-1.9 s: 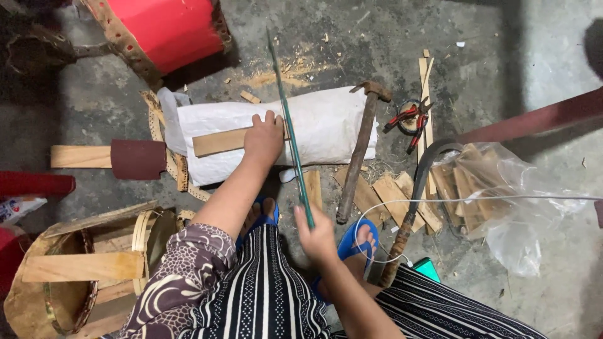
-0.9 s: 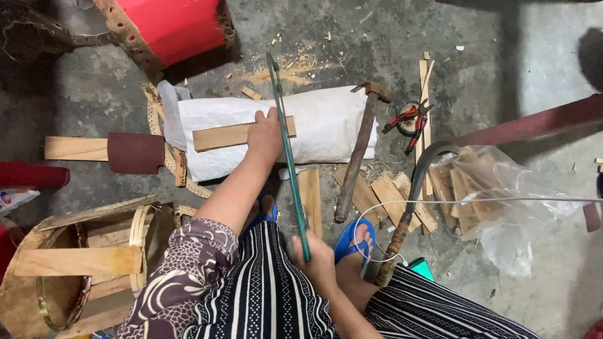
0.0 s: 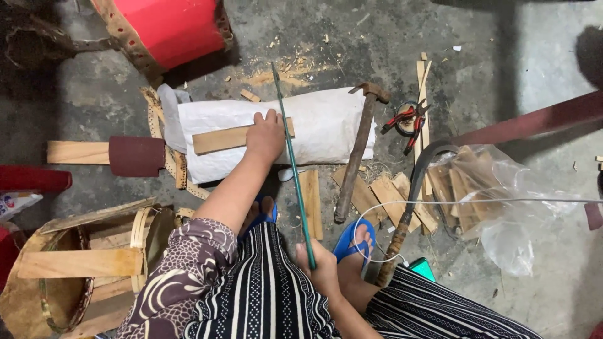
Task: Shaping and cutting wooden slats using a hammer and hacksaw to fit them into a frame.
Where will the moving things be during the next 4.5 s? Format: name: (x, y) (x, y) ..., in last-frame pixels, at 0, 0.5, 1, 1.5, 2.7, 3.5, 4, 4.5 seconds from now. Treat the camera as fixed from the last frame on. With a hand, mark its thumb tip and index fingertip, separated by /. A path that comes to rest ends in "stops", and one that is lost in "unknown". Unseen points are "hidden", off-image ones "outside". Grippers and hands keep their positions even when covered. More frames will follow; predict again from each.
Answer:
green hacksaw: (293, 165) (284, 114) (284, 103) (299, 159) (279, 79) (276, 82) (297, 156) (286, 103)
right hand: (298, 246)/(300, 256) (289, 191)/(293, 209) (291, 179)/(297, 199) (305, 242)/(304, 250) (284, 151)/(286, 171) (282, 155)/(285, 173) (302, 234)/(307, 254) (294, 182)/(296, 200)

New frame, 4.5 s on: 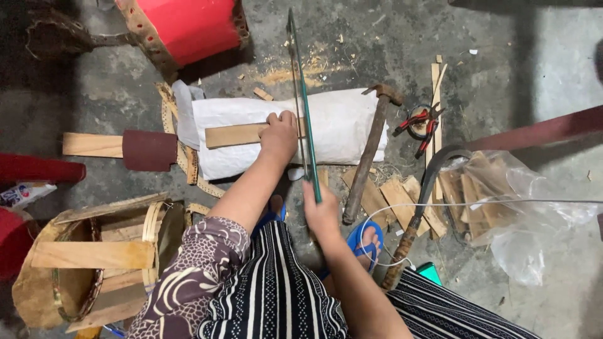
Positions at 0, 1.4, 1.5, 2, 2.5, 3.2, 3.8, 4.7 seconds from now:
green hacksaw: (303, 105) (298, 87) (302, 83) (319, 127) (316, 134) (310, 134) (300, 107) (299, 93)
right hand: (308, 183)/(308, 201) (305, 161)/(306, 180) (308, 160)/(307, 177) (325, 208)/(321, 233) (321, 210)/(318, 233) (320, 213)/(320, 235) (311, 184)/(314, 203) (305, 168)/(306, 185)

